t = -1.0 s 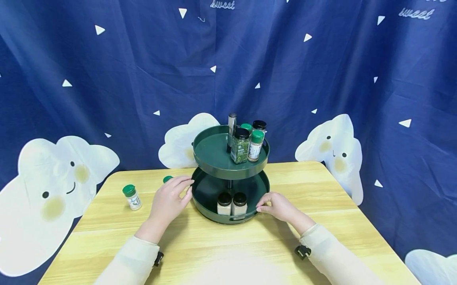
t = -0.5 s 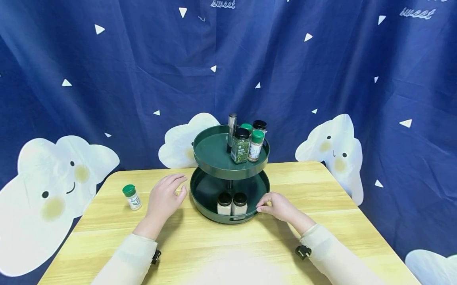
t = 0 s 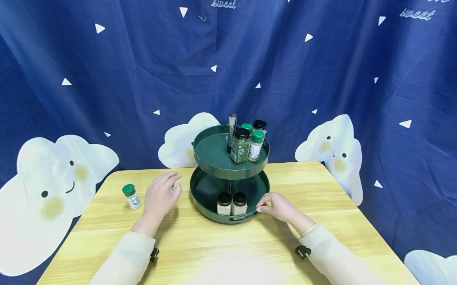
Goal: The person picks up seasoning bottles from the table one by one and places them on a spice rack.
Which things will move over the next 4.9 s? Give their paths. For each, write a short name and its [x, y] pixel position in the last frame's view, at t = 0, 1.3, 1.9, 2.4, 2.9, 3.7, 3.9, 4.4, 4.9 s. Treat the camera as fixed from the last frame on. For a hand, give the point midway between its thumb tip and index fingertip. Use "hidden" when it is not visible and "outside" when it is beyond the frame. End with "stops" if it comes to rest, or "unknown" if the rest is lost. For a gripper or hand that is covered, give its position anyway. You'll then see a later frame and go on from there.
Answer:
green-capped bottle of brown seasoning: [171, 188] [171, 188] [172, 188] [172, 188] [172, 189] [173, 192] [173, 193] [177, 193] [182, 190]

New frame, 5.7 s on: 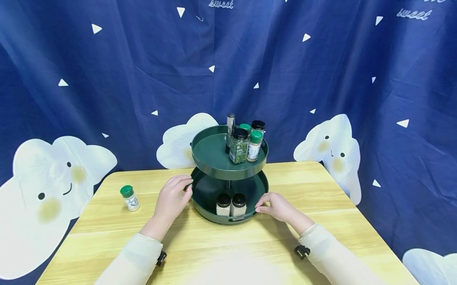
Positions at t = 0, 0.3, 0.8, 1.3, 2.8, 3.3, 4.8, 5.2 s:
green-capped bottle of brown seasoning: [186, 189] [189, 190] [195, 191] [201, 193] [208, 203] stops
left hand: [189, 184] [192, 183] [199, 184] [205, 187] [213, 196] [213, 199] [211, 202] [210, 203]

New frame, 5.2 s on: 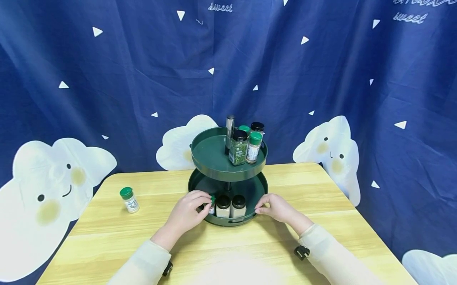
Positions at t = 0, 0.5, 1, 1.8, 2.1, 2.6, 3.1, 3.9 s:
left hand: [209, 205] [204, 204] [197, 203] [182, 200] [177, 197] [168, 190] [155, 187] [142, 188]

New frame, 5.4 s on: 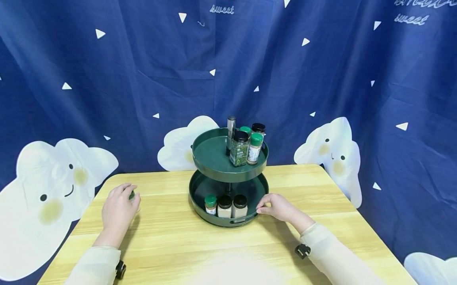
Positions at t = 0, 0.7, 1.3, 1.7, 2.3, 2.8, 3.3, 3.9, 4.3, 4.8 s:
green-capped bottle of white seasoning: [132, 198] [132, 200] [133, 201] [132, 201] [133, 202] [135, 204] [138, 204] [143, 205] [146, 204] [151, 202]

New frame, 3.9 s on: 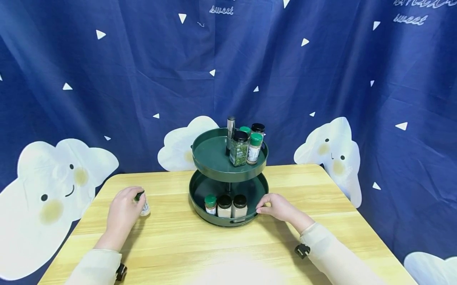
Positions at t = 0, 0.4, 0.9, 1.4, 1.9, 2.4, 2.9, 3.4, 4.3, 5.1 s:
green-capped bottle of white seasoning: [143, 204] [146, 204] [151, 202] [157, 201] [162, 201] [169, 201] [176, 200] [184, 197] [194, 194] [199, 194]
left hand: [141, 193] [144, 192] [149, 191] [155, 191] [161, 191] [167, 190] [175, 189] [183, 187] [193, 184] [199, 185]

